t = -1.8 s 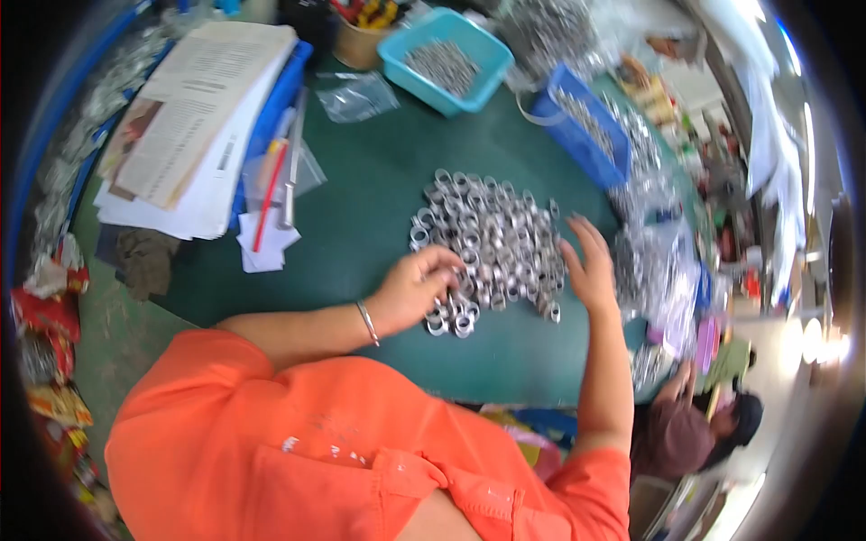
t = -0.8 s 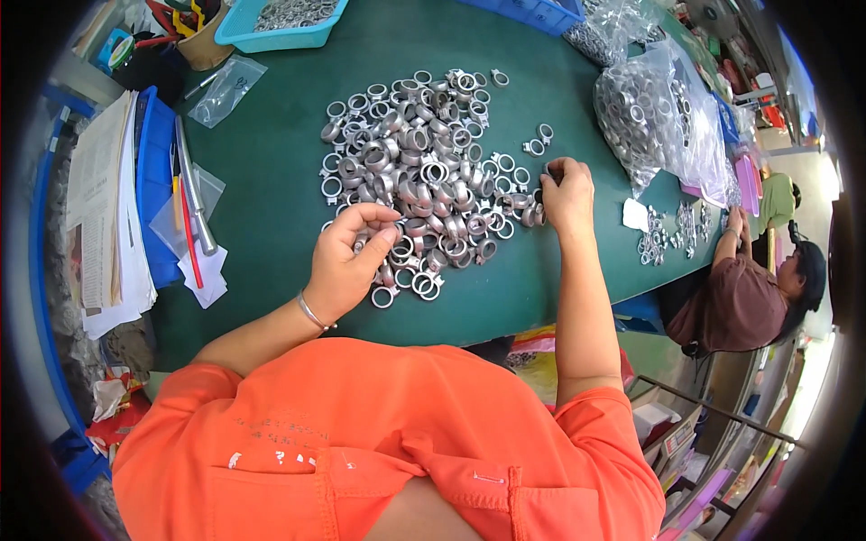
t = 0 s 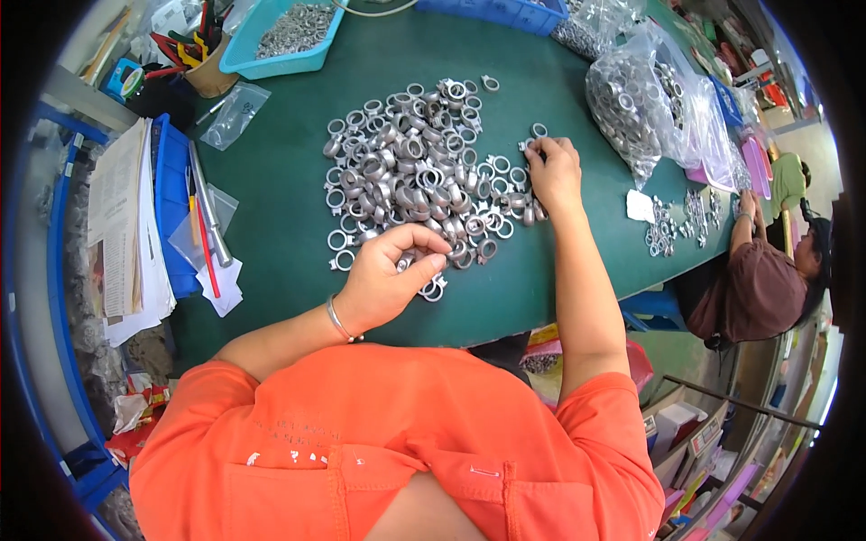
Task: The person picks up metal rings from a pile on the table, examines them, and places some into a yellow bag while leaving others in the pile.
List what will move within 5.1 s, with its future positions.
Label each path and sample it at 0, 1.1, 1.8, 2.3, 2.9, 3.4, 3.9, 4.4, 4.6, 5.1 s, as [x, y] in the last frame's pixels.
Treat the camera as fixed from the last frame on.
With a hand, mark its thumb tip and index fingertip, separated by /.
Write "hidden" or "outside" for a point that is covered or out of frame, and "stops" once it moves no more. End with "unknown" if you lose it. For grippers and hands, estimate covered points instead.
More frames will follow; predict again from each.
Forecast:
silver metal ring: [530, 146] [466, 237] hidden hidden hidden hidden hidden hidden hidden hidden
silver metal ring: [539, 130] [539, 130] [539, 135] [452, 243] [466, 273] [472, 279] hidden hidden hidden hidden
silver metal ring: hidden hidden hidden hidden hidden hidden [456, 254] [459, 267] [457, 270] [458, 275]
left hand: [439, 263]/[442, 252] [437, 249]/[435, 234] [432, 243]/[434, 234] [446, 260]/[448, 251] [452, 292]/[458, 280] [453, 294]/[459, 286] [431, 262]/[438, 274] [445, 278]/[447, 269] [446, 291]/[447, 277] [445, 288]/[444, 270]
right hand: [530, 154]/[533, 148] [476, 249]/[484, 232] [551, 148]/[549, 135] [460, 265]/[464, 249] [463, 290]/[472, 254] [486, 277]/[465, 265] [472, 260]/[474, 250] [472, 269]/[474, 261] [466, 280]/[462, 251] [454, 287]/[468, 262]

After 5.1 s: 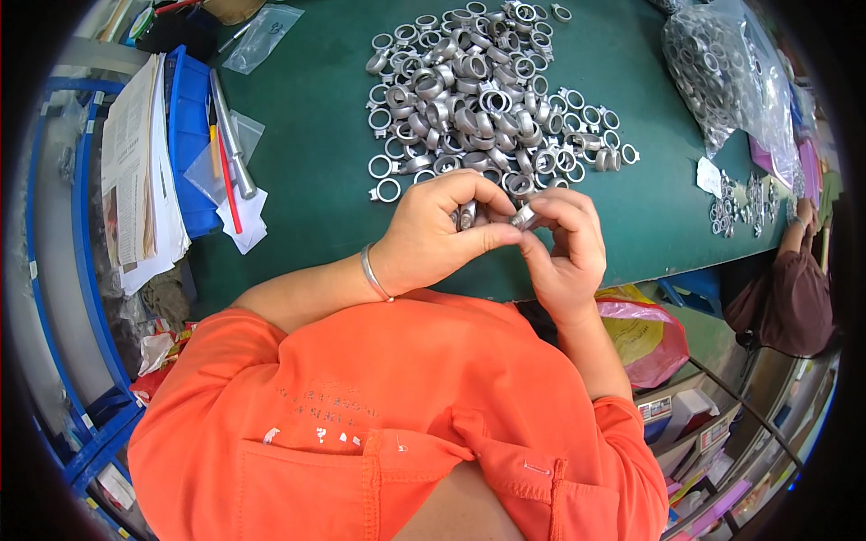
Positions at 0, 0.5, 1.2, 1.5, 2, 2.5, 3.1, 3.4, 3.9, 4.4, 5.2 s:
silver metal ring: [522, 218] [468, 242] hidden hidden hidden hidden hidden hidden hidden hidden hidden
silver metal ring: hidden [529, 200] [520, 219] [518, 214] [546, 218] [479, 243] hidden hidden hidden hidden hidden
silver metal ring: hidden hidden hidden hidden hidden [515, 183] [520, 210] [524, 213] [522, 223] [494, 235] hidden
silver metal ring: hidden hidden hidden hidden hidden hidden hidden hidden hidden [543, 173] [527, 220]
handful of silver metal rings: [465, 216] [468, 242] [463, 215] [463, 216] [476, 250] [472, 236] [464, 212] [470, 226] [464, 211] [473, 234] [478, 229]
left hand: [507, 231]/[508, 209] [492, 200]/[502, 212] [504, 225]/[508, 222] [508, 228]/[509, 219] [497, 205]/[512, 219] [498, 225]/[501, 229] [510, 224]/[512, 219] [504, 235]/[511, 223] [504, 221]/[510, 205] [498, 215]/[501, 215] [505, 240]/[512, 226]
right hand: [515, 231]/[536, 203] [538, 217]/[542, 201] [511, 240]/[523, 231] [522, 225]/[528, 214] [545, 238]/[560, 224] [527, 185]/[532, 175] [528, 225]/[524, 219] [522, 230]/[536, 194] [515, 234]/[537, 218] [539, 180]/[551, 172] [546, 209]/[526, 199]

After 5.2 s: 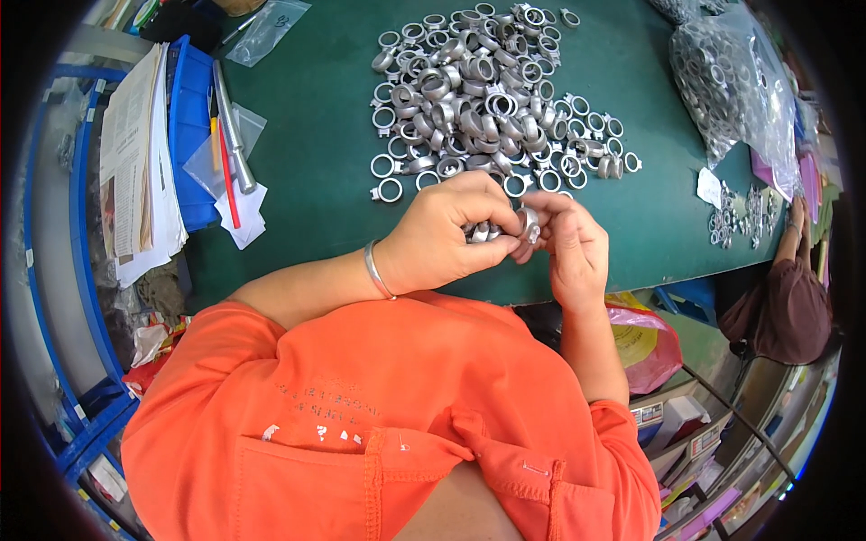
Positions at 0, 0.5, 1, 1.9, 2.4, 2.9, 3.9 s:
silver metal ring: [529, 226] [536, 209] hidden hidden hidden hidden hidden
handful of silver metal rings: [480, 233] [464, 201] [643, 340] hidden hidden hidden hidden
silver metal ring: hidden hidden hidden [564, 218] [539, 226] [537, 231] hidden
left hand: [507, 245]/[515, 231] [505, 212]/[504, 191] [496, 181]/[501, 186] [513, 225]/[519, 214] [521, 248]/[528, 237] [519, 223]/[532, 210] [522, 238]/[525, 225]
right hand: [549, 216]/[529, 204] [564, 226]/[551, 187] [664, 336]/[666, 319] [559, 235]/[565, 229] [550, 239]/[561, 206] [525, 249]/[550, 241] [552, 219]/[548, 199]

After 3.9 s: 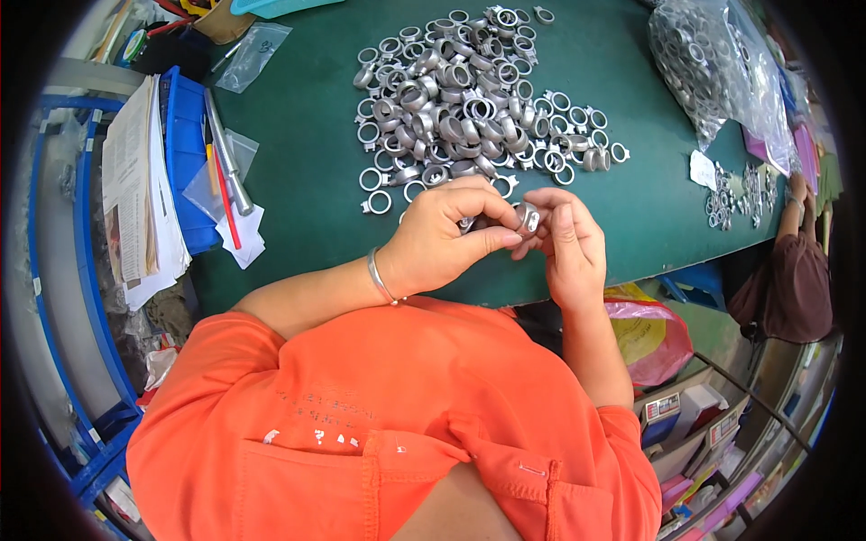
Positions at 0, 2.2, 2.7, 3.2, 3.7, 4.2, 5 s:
silver metal ring: hidden [504, 188] [513, 217] [523, 220] hidden hidden hidden
silver metal ring: hidden hidden hidden hidden [492, 217] [509, 222] [513, 223]
handful of silver metal rings: [467, 225] [457, 235] [461, 224] [457, 225] [443, 214] [455, 219] [454, 214]
left hand: [510, 238]/[511, 224] [472, 200]/[487, 207] [499, 237]/[500, 225] [492, 235]/[498, 222] [453, 176]/[459, 191] [495, 228]/[496, 225] [494, 222]/[496, 221]
right hand: [538, 216]/[534, 196] [517, 203]/[516, 189] [522, 223]/[526, 205] [509, 236]/[529, 202] [522, 221]/[510, 212] [531, 215]/[506, 225] [513, 240]/[511, 232]

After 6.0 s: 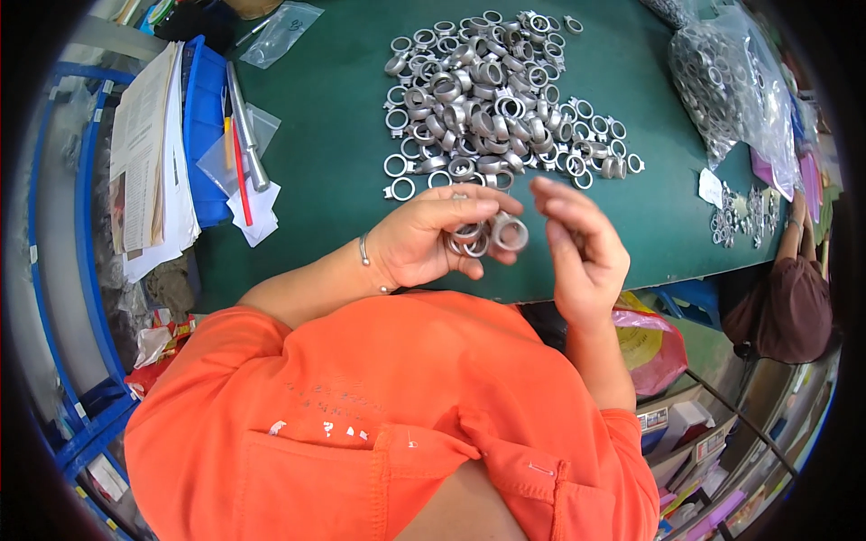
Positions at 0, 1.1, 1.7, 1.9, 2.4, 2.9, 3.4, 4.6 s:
silver metal ring: hidden [515, 220] [524, 223] [529, 226] [526, 224] [530, 215] [719, 99] hidden
handful of silver metal rings: [468, 235] [462, 212] [470, 223] [470, 219] [474, 224] [472, 214] [455, 193] hidden
left hand: [482, 199]/[515, 206] [502, 226]/[504, 224] [504, 239]/[508, 224] [505, 237]/[504, 222] [512, 242]/[516, 227] [499, 229]/[503, 215] [492, 198]/[491, 188] [524, 241]/[561, 169]
right hand: [552, 219]/[548, 203] [521, 234]/[519, 232] [534, 244]/[554, 207] [537, 247]/[559, 202] [534, 245]/[560, 210] [524, 230]/[538, 199] [733, 96]/[723, 92] [615, 182]/[620, 170]

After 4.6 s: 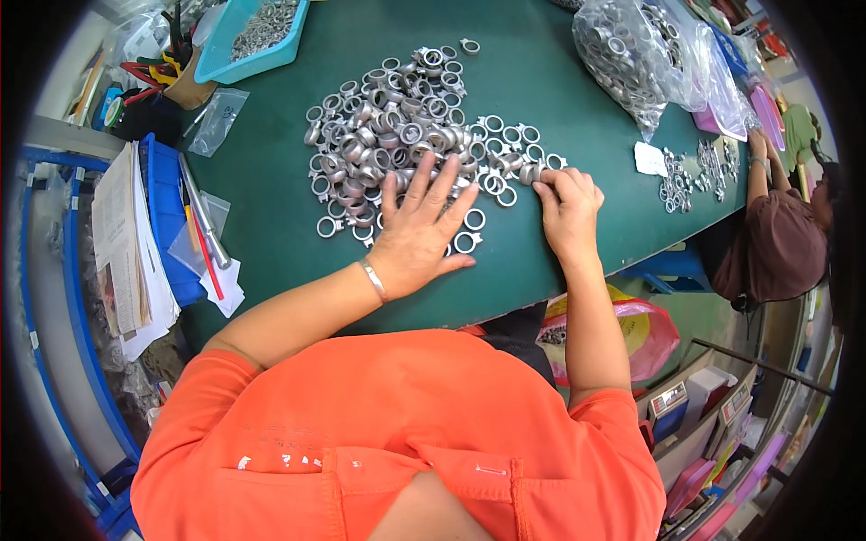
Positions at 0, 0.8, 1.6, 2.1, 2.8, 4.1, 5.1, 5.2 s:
silver metal ring: [536, 174] [498, 238] [450, 236] hidden hidden hidden hidden hidden
silver metal ring: hidden hidden [513, 198] [467, 238] [470, 244] hidden hidden hidden
left hand: [463, 266]/[476, 190] [482, 249]/[484, 244] [455, 236]/[464, 181] [448, 249]/[447, 231] [458, 260]/[460, 249] [455, 267]/[457, 253] [449, 255]/[453, 259] [453, 264]/[454, 262]
right hand: [541, 184]/[542, 172] [510, 235]/[496, 216] [514, 207]/[520, 199] [467, 254]/[476, 239] [472, 263]/[473, 249] [486, 241]/[474, 237] [469, 267]/[468, 262] [474, 260]/[471, 254]

